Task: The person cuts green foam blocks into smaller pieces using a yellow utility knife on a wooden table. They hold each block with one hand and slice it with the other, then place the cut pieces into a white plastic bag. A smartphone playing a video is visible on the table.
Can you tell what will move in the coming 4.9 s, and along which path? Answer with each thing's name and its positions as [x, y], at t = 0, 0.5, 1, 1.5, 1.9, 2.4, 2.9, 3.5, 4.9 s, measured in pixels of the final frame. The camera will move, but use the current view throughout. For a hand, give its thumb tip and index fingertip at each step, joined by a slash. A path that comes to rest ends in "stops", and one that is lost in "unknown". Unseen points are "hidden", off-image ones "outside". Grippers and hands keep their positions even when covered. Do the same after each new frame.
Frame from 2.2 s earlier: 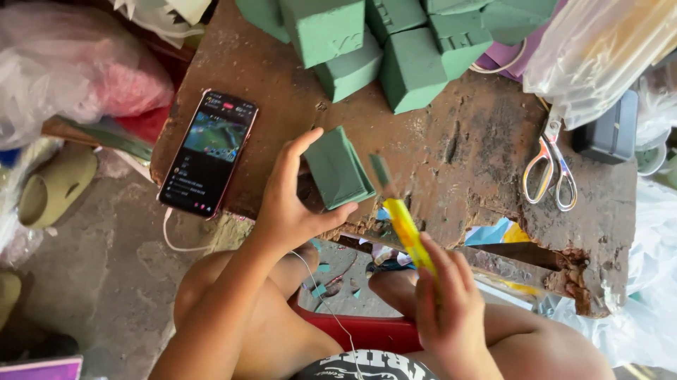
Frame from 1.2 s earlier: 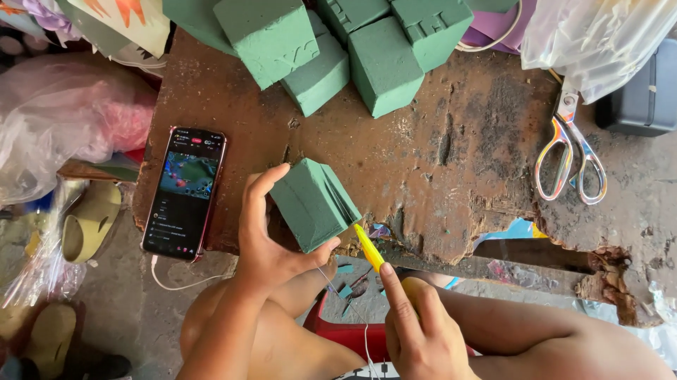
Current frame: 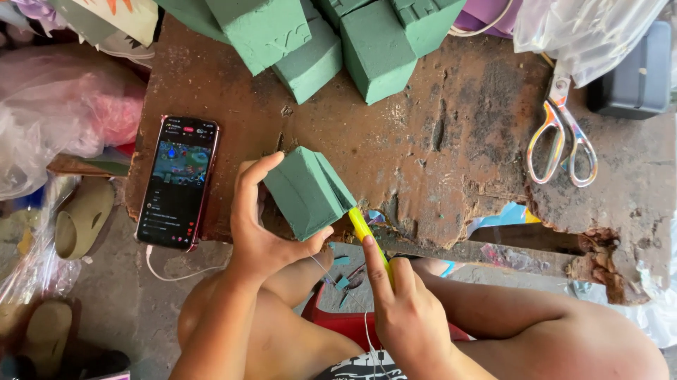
yellow utility knife: [363, 229] [393, 226] [391, 218] [376, 259] [402, 258] [486, 212] [403, 232] [377, 235] [469, 203]
green foam block: [308, 192] [285, 220] [296, 226] [265, 242] [289, 242] [259, 223] [319, 209] [327, 210] [227, 230]
thin green foam offcut: hidden [372, 164] [370, 159] [318, 209] [322, 209] [327, 209] [339, 164] [339, 164] hidden
left hand: [326, 227]/[278, 158] [288, 269]/[245, 174] [295, 279]/[261, 184] [214, 284]/[254, 181] [243, 281]/[281, 180] [212, 257]/[249, 163] [334, 248]/[296, 170] [343, 249]/[309, 173] [174, 265]/[223, 161]
right hand: [394, 283]/[372, 241] [415, 275]/[410, 227] [414, 275]/[410, 223] [405, 288]/[388, 254] [439, 280]/[416, 253] [509, 257]/[506, 223] [421, 279]/[421, 246] [393, 284]/[391, 251] [480, 245]/[487, 216]

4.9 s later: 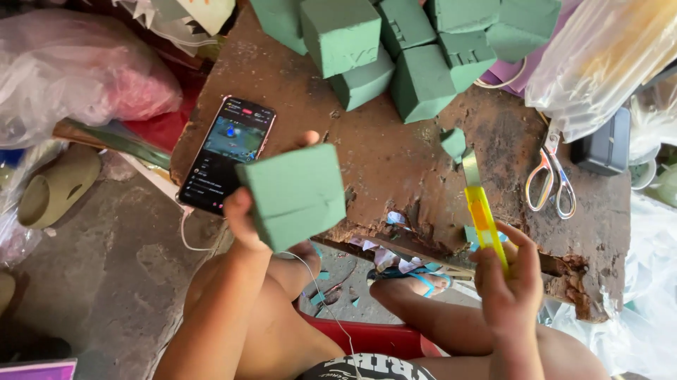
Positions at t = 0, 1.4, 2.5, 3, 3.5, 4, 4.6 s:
yellow utility knife: [481, 216] [486, 285] [506, 304] [467, 312] [475, 347] [387, 222] [369, 209]
green foam block: [294, 196] [390, 164] [390, 164] [390, 164] [390, 164] [379, 176] [380, 177]
left hand: [266, 210]/[304, 136] [440, 323]/[451, 326] [443, 311]/[450, 303] [425, 198]/[401, 146] [380, 217]/[337, 145] [382, 214]/[345, 161] [380, 216]/[343, 160]
right hand: [488, 252]/[495, 229] [481, 296]/[489, 282] [498, 311]/[503, 287] [475, 320]/[465, 297] [504, 360]/[491, 336] [447, 240]/[430, 213] [436, 231]/[416, 205]

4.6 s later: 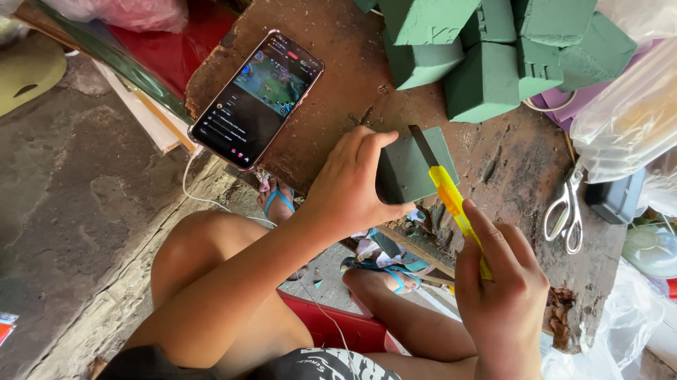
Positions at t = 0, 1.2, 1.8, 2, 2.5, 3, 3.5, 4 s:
yellow utility knife: [450, 197] [451, 213] [431, 216] [436, 223] [462, 235] [501, 221] stops
green foam block: [416, 166] [418, 165] [420, 163] [418, 160] [419, 161] [433, 240] [397, 200] [372, 154]
cut green foam piece: hidden hidden hidden hidden hidden hidden [477, 250] [518, 159]
left hand: [409, 206]/[393, 137] [409, 200]/[395, 136] [408, 202]/[395, 137] [409, 202]/[395, 134] [397, 204]/[398, 125] [436, 298]/[452, 185] [414, 208]/[421, 176] [396, 177]/[375, 125]
right hand: [479, 237]/[469, 205] [472, 260]/[467, 234] [455, 264]/[445, 235] [455, 265]/[447, 234] [469, 263]/[474, 233] [480, 246]/[473, 209] [525, 246]/[496, 208] [488, 216]/[512, 193]

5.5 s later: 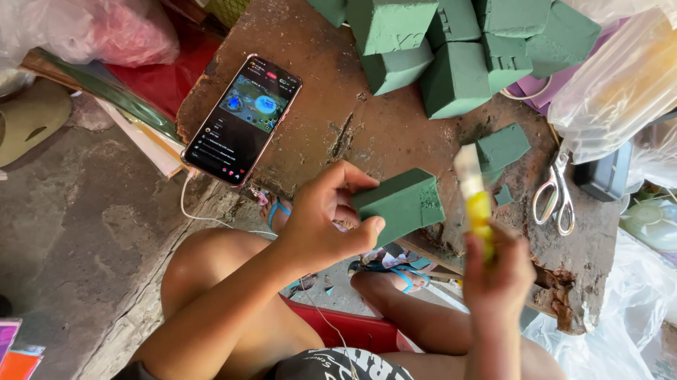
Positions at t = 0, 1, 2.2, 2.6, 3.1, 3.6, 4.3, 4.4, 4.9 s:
yellow utility knife: [478, 209] [427, 227] [432, 231] [602, 305] [618, 322] [604, 320] [496, 262] [488, 255] [521, 258]
green foam block: [401, 206] [396, 182] [366, 156] [381, 152] stops
cut green foam piece: [501, 151] [501, 151] [501, 151] [501, 151] [510, 150] [486, 190] [444, 201] [445, 202] [454, 206]
left hand: [379, 223]/[374, 191] [384, 207]/[374, 174] [372, 179]/[362, 141] [514, 192]/[514, 155] [520, 180]/[527, 137] [499, 207]/[499, 193] [446, 227]/[436, 189] [448, 227]/[435, 190] [460, 250]/[452, 202]
right hand: [471, 242]/[494, 234] [439, 251]/[439, 221] [445, 252]/[440, 224] [591, 319]/[606, 293] [608, 338]/[621, 313] [600, 338]/[612, 310] [501, 287]/[500, 256] [494, 280]/[494, 249] [533, 284]/[533, 253]

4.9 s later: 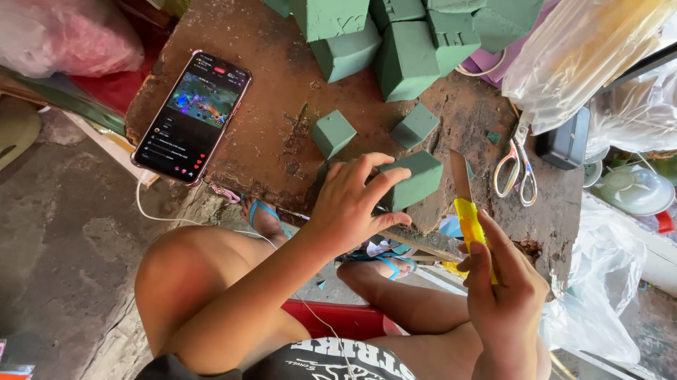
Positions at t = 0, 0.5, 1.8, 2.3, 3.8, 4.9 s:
yellow utility knife: [469, 222] [446, 229] [475, 227] [485, 173] [485, 173] [380, 166]
cut green foam piece: [410, 179] [412, 188] [335, 141] [334, 133] hidden hidden
small green foam cube: hidden hidden [422, 183] [422, 183] [596, 330] hidden
left hand: [414, 220]/[402, 174] [405, 209]/[393, 183] [346, 167]/[317, 143] [355, 140]/[325, 87] outside/[655, 343] [369, 160]/[372, 146]
right hand: [484, 246]/[482, 216] [460, 252]/[456, 223] [481, 250]/[485, 222] [393, 196]/[453, 130] [613, 338]/[604, 296] [492, 132]/[492, 125]

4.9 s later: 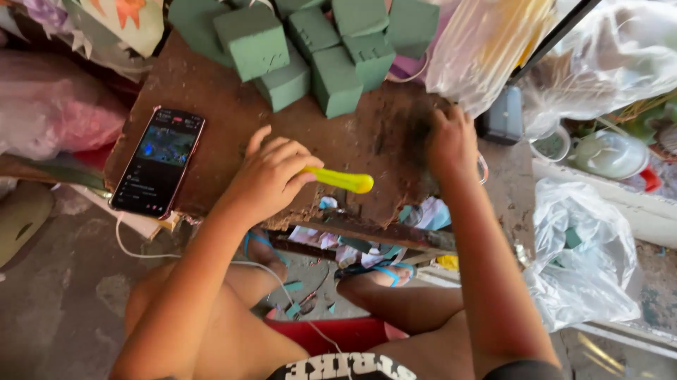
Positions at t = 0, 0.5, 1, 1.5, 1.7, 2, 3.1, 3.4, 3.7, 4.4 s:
yellow utility knife: [330, 177] [320, 144] [315, 152] [316, 146] [316, 146] [316, 146] [375, 160] [380, 188] [363, 196] [278, 167]
green foam block with embossed letters: [252, 41] [252, 41] [252, 41] [252, 41] [252, 41] [248, 19] [249, 186] [264, 193] [264, 165] [264, 169]
left hand: [316, 173]/[317, 161] [306, 167]/[301, 151] [301, 174]/[298, 162] [291, 140]/[283, 123] [268, 53]/outside [258, 39]/[229, 5] [211, 205]/[235, 164] [258, 234]/[230, 170] [283, 193]/[224, 145] [279, 198]/[231, 153]
right hand: [436, 130]/[434, 123] [336, 310]/[334, 319] [352, 259]/[365, 245] [363, 250]/[376, 227] [337, 284]/[343, 257] [354, 281]/[341, 266] [388, 191]/[385, 182] [392, 216]/[375, 203] [384, 224]/[380, 195] [324, 189]/[297, 160]

